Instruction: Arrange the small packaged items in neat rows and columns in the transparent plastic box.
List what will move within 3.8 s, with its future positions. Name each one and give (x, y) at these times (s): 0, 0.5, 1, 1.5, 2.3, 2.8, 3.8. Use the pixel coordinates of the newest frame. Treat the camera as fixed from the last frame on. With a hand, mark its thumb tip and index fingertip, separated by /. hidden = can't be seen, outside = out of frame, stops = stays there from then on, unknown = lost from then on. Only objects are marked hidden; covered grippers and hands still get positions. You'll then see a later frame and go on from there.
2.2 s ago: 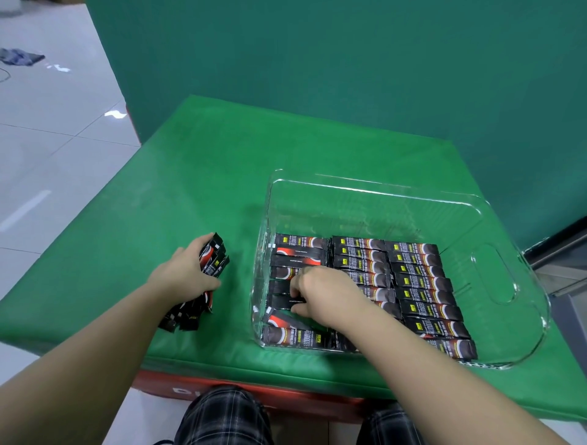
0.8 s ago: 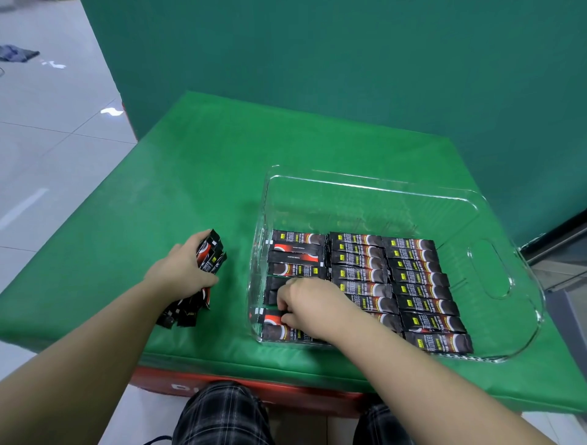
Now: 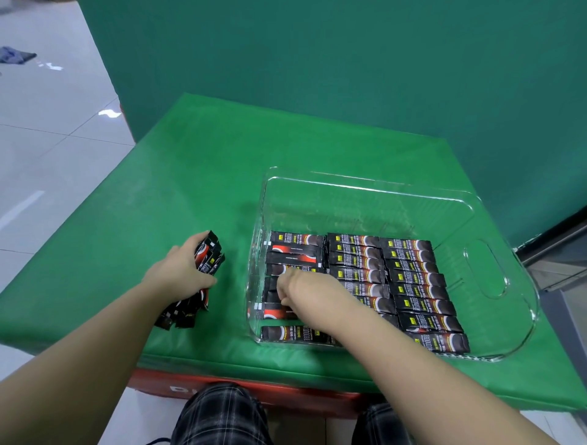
bundle of black coffee sachets: (192, 280) (192, 280) (192, 281) (192, 280) (218, 232) (299, 247) (326, 251)
left hand: (212, 282)/(204, 232) (213, 283)/(205, 233) (211, 282)/(204, 232) (211, 283)/(204, 233) (251, 226)/(211, 148) (311, 261)/(338, 156) (365, 281)/(356, 168)
right hand: (294, 297)/(284, 289) (295, 313)/(287, 295) (286, 330)/(286, 317) (276, 331)/(285, 321) (302, 270)/(297, 235) (321, 240)/(331, 223) (347, 256)/(346, 232)

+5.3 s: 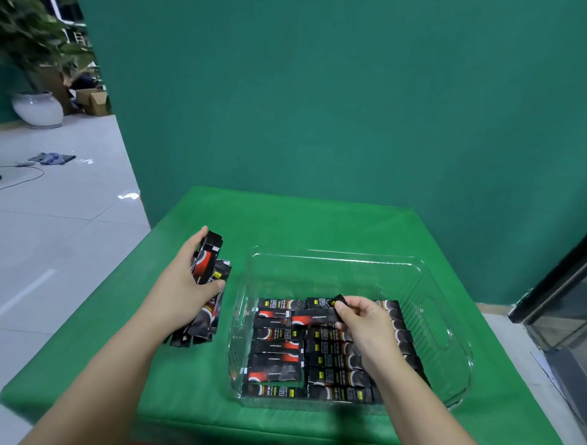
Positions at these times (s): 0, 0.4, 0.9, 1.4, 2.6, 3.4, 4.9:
bundle of black coffee sachets: (204, 289) (189, 350) (190, 349) (190, 348) (186, 293) (207, 271) (197, 339)
black and red coffee sachet: (312, 317) (310, 326) (283, 316) (279, 313) hidden (267, 309) (267, 309)
black and red coffee sachet: hidden hidden hidden hidden hidden (273, 263) (288, 293)
left hand: (223, 282)/(207, 225) (202, 342)/(195, 295) (206, 343)/(202, 297) (205, 344)/(202, 298) (207, 281)/(189, 237) (227, 261)/(215, 217) (211, 332)/(211, 296)
right hand: (335, 305)/(333, 303) (331, 308)/(330, 308) (301, 301)/(299, 303) (300, 309)/(304, 300) (243, 294)/(241, 290) (270, 279)/(262, 275) (286, 300)/(287, 306)

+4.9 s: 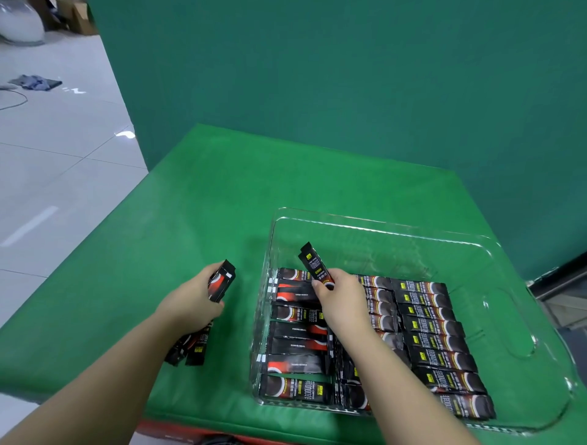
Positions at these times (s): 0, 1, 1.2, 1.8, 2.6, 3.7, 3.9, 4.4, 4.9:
black and red coffee sachet: (316, 267) (302, 283) (309, 285) (295, 303) (298, 303) (297, 302) (297, 302) (292, 301) (292, 300)
right hand: (315, 276)/(315, 282) (304, 287)/(305, 282) (308, 290)/(316, 281) (293, 333)/(296, 296) (316, 303)/(309, 290) (309, 297)/(307, 284) (306, 303)/(307, 285) (293, 322)/(293, 298) (296, 312)/(295, 297)

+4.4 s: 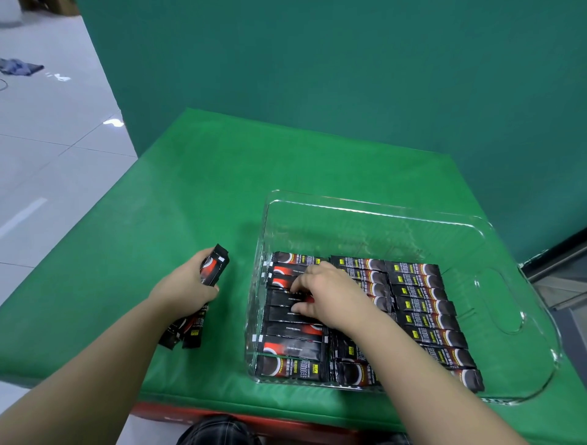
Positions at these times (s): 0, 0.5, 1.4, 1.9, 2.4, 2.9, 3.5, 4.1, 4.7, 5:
bundle of black coffee sachets: (197, 296) (198, 297) (198, 297) (194, 297) (223, 258) (233, 265) (219, 268) (234, 268) stops
black and red coffee sachet: hidden hidden hidden hidden (280, 263) (298, 292) (311, 317) (293, 324) (297, 346) (293, 352)
left hand: (216, 291)/(214, 250) (216, 290)/(214, 250) (217, 290)/(215, 250) (217, 290)/(206, 245) (264, 255)/(281, 173) (272, 269)/(303, 201) (243, 257)/(245, 193) (256, 263)/(260, 198) stops
right hand: (289, 304)/(289, 282) (291, 294)/(290, 280) (291, 315)/(289, 292) (299, 299)/(298, 282) (278, 265)/(284, 235) (310, 266)/(310, 271) (332, 306)/(338, 307) (317, 306)/(315, 312) (330, 319)/(322, 327) (314, 327)/(317, 322)

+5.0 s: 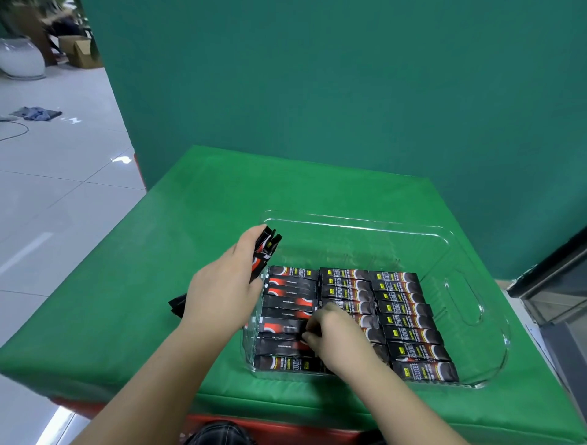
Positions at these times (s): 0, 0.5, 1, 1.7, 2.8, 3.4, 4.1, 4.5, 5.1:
bundle of black coffee sachets: (235, 273) (235, 272) (234, 272) (233, 271) (232, 275) (233, 275) (289, 223) (332, 267) (322, 285)
black and red coffee sachet: hidden hidden hidden (275, 254) (276, 357) (278, 360) (291, 361) stops
left hand: (252, 268)/(254, 217) (250, 269)/(254, 216) (252, 269)/(255, 217) (261, 267)/(270, 218) (259, 268)/(268, 227) (259, 271)/(267, 227) (307, 206)/(305, 160) (359, 265)/(340, 229) (339, 285)/(337, 273)
right hand: (304, 328)/(307, 324) (286, 333)/(286, 314) (281, 341)/(278, 318) (280, 248)/(279, 258) (265, 340)/(264, 329) (278, 334)/(272, 324) (299, 279)/(287, 255) (343, 295)/(318, 287) (344, 302)/(340, 311)

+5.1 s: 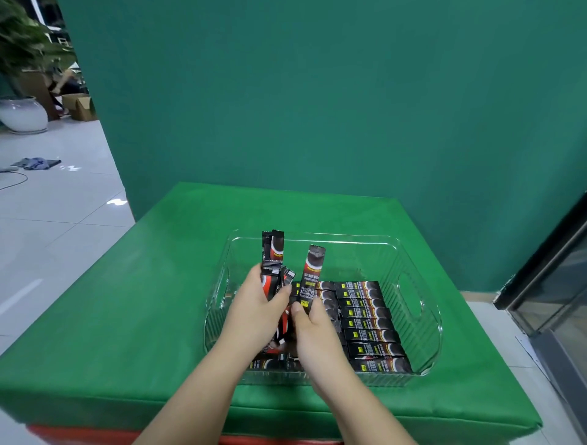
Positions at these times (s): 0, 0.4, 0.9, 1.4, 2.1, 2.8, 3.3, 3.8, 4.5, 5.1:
bundle of black coffee sachets: (273, 286) (278, 278) (281, 296) (277, 309) (247, 282) (189, 313) (189, 317) (190, 317) (186, 315) (201, 276)
black and red coffee sachet: (311, 275) (297, 267) (300, 297) (321, 297) (287, 301) (276, 281) (249, 281) stops
left hand: (289, 285)/(286, 275) (295, 278)/(289, 266) (304, 311)/(297, 281) (299, 320)/(293, 296) (268, 287)/(260, 269) (188, 322)/(183, 308) (190, 321)/(184, 303) (190, 321)/(185, 302) (191, 322)/(183, 304) (210, 286)/(213, 245)
right hand: (293, 300)/(290, 309) (299, 297)/(292, 316) (299, 292)/(298, 281) (324, 293)/(337, 274) (280, 308)/(277, 308) (276, 285)/(280, 271) (278, 312)/(268, 296) (272, 289)/(261, 285) (271, 293)/(255, 288) (224, 282)/(240, 241)

